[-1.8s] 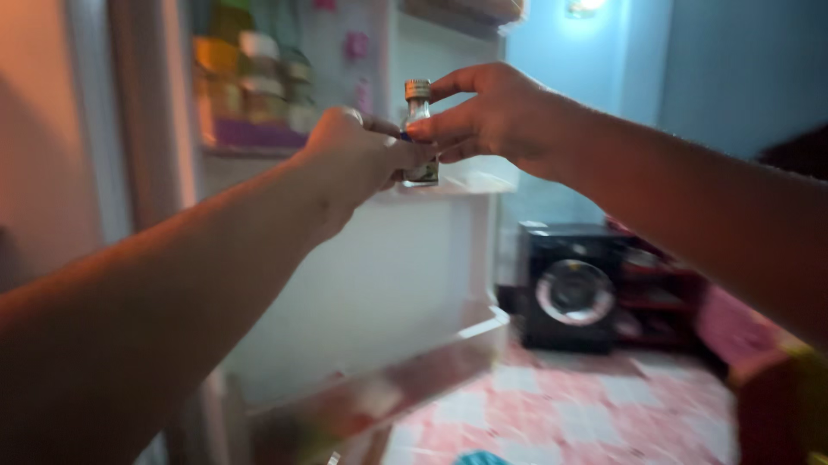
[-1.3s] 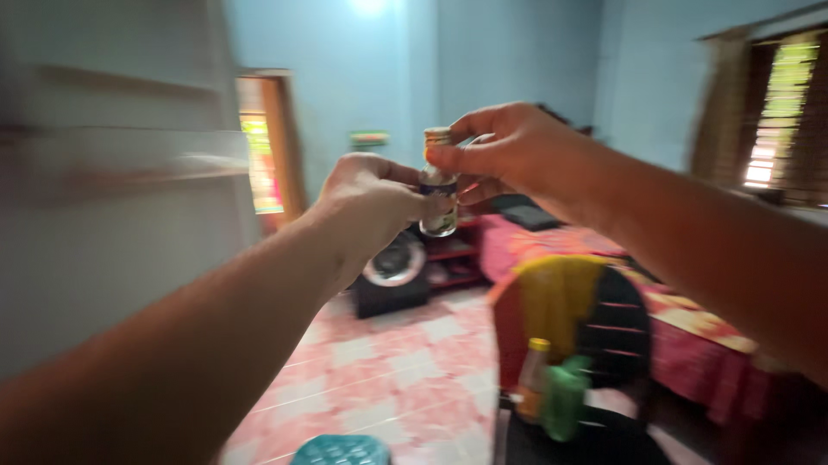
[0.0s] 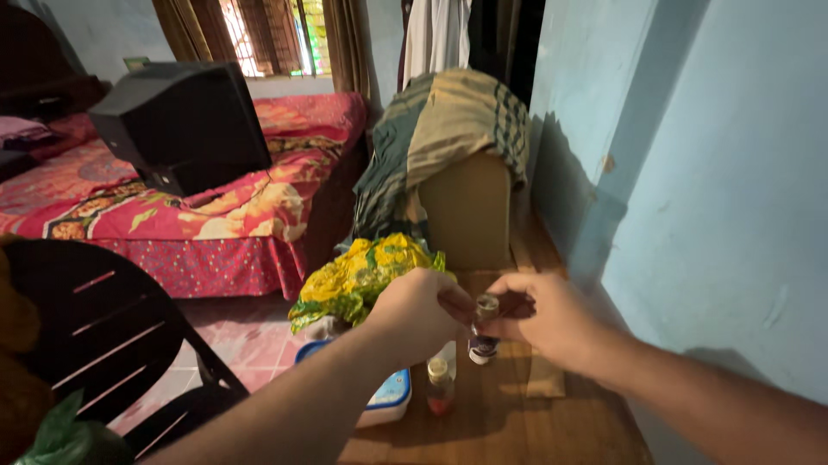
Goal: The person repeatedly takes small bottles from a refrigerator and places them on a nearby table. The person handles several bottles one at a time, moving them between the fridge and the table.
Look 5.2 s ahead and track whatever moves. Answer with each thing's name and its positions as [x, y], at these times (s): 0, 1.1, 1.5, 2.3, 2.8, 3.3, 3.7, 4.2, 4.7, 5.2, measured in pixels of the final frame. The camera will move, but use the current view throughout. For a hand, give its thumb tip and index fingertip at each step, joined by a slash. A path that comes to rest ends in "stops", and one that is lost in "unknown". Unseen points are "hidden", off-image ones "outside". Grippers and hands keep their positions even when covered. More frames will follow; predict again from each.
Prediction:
small glass bottle with dark label: [484, 331] [416, 319] stops
left hand: [462, 339]/[468, 312] [430, 356]/[443, 352] [413, 330]/[427, 322] unknown
right hand: [482, 328]/[481, 310] [457, 352]/[463, 328] [437, 288]/[439, 285] unknown

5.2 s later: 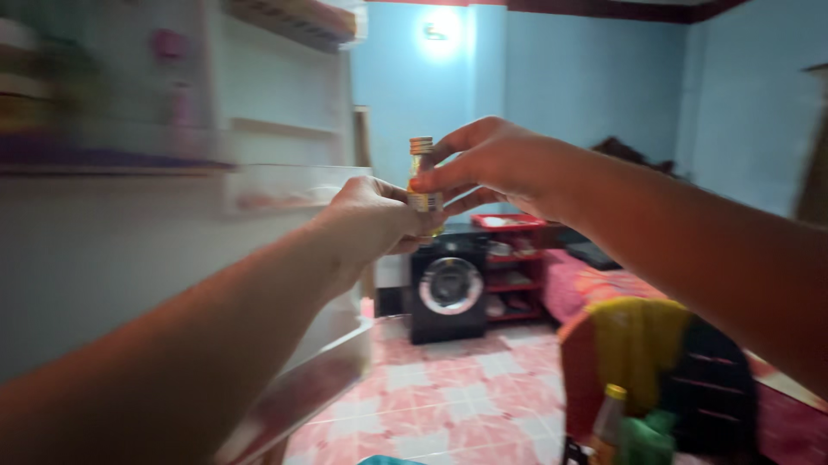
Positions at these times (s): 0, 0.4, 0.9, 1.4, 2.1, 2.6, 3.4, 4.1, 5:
small glass bottle with yellow label: [424, 189] [670, 239] outside outside outside outside stops
small bottle with white cap: [18, 83] [18, 83] [18, 83] [18, 83] [18, 83] [18, 83] [18, 83] [18, 83] outside
left hand: [444, 218]/[433, 219] [695, 281]/[665, 273] outside outside outside outside outside [435, 104]/[436, 129] outside
right hand: [417, 183]/[417, 181] [680, 228]/[668, 226] outside outside outside outside outside [439, 114]/[430, 128] outside

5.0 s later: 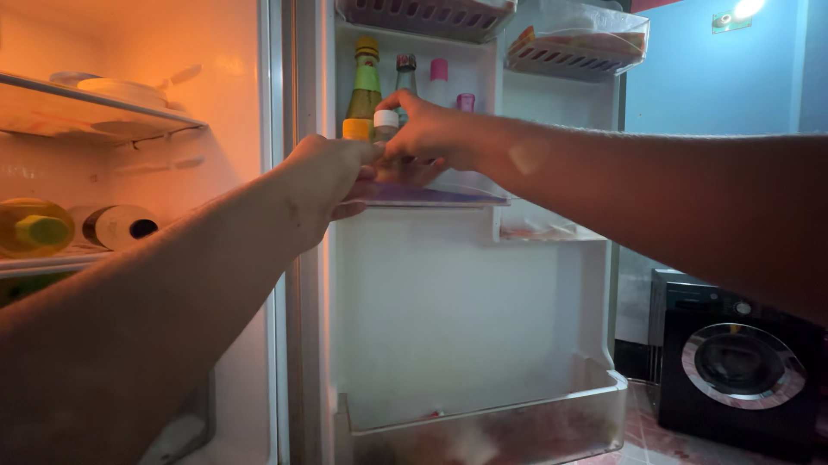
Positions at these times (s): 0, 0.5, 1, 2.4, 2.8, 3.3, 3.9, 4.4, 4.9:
small bottle with white cap: [386, 139] [407, 123] [432, 120] hidden hidden hidden hidden hidden hidden
left hand: [377, 146]/[370, 162] [386, 153]/[379, 167] [455, 179]/[439, 182] unknown
right hand: [380, 157]/[383, 114] [398, 139]/[407, 78] [419, 136]/[430, 69] unknown

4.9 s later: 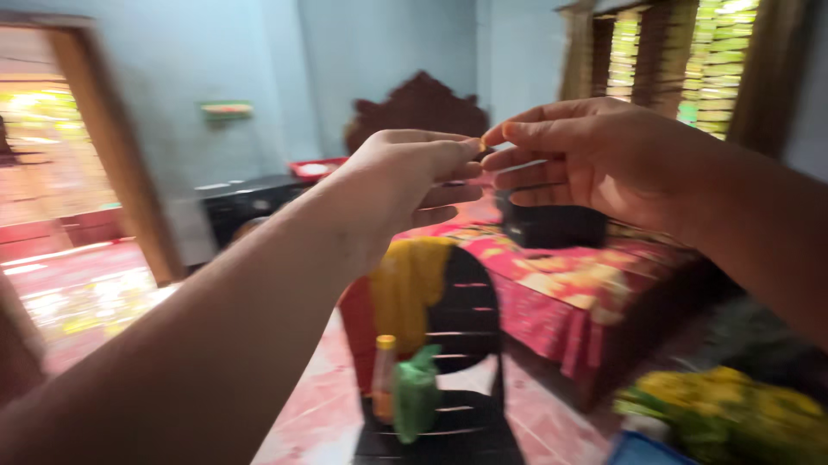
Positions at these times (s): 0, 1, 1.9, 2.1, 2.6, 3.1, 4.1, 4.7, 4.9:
small bottle with orange cap: hidden hidden hidden hidden hidden outside [545, 213] outside outside

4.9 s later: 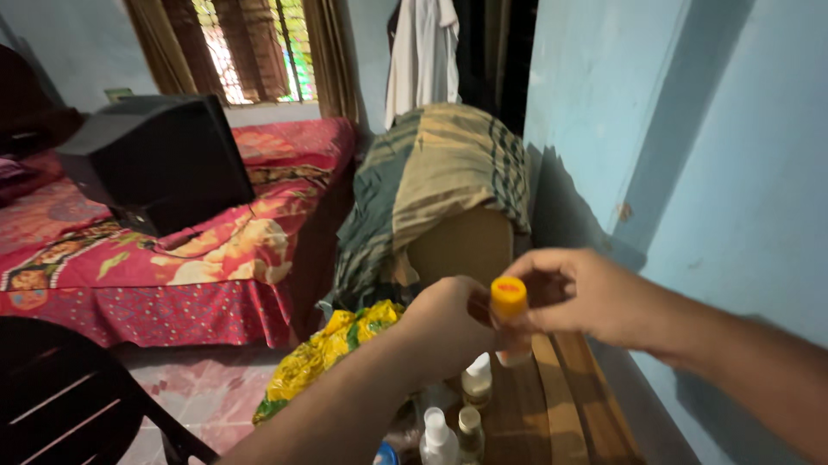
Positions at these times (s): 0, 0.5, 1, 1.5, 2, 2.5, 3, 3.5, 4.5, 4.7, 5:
small bottle with orange cap: [511, 320] [511, 394] [509, 409] [482, 395] stops
left hand: [519, 346]/[497, 325] [500, 393]/[499, 378] [508, 406]/[501, 392] [500, 368]/[497, 350] [97, 250]/[152, 234] unknown
right hand: [511, 320]/[499, 297] [515, 411]/[500, 373] [514, 422]/[495, 385] [512, 365]/[502, 349] [158, 238]/[162, 247] unknown

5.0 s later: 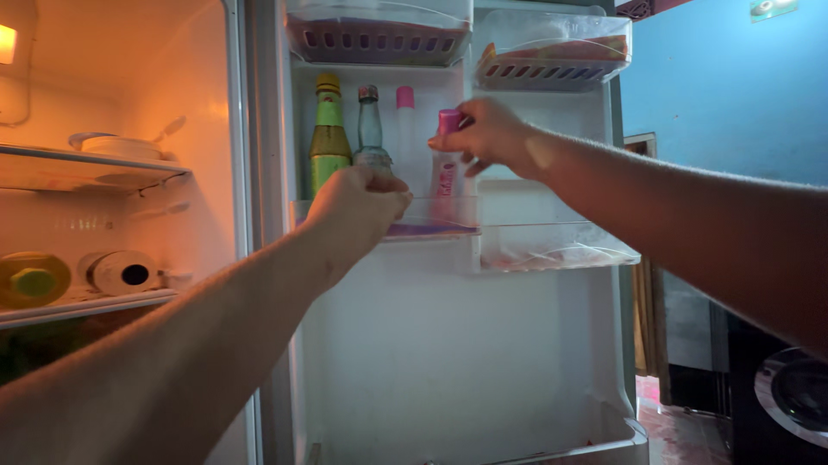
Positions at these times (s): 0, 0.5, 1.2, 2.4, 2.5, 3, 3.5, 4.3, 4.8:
pink-capped bottle with pink label: [448, 168] [447, 162] [443, 148] hidden hidden hidden hidden hidden hidden
left hand: [409, 199]/[403, 195] [410, 194]/[400, 191] [457, 166]/[442, 161] unknown
right hand: [430, 145]/[440, 138] [431, 162]/[439, 147] [408, 102]/[418, 120] unknown

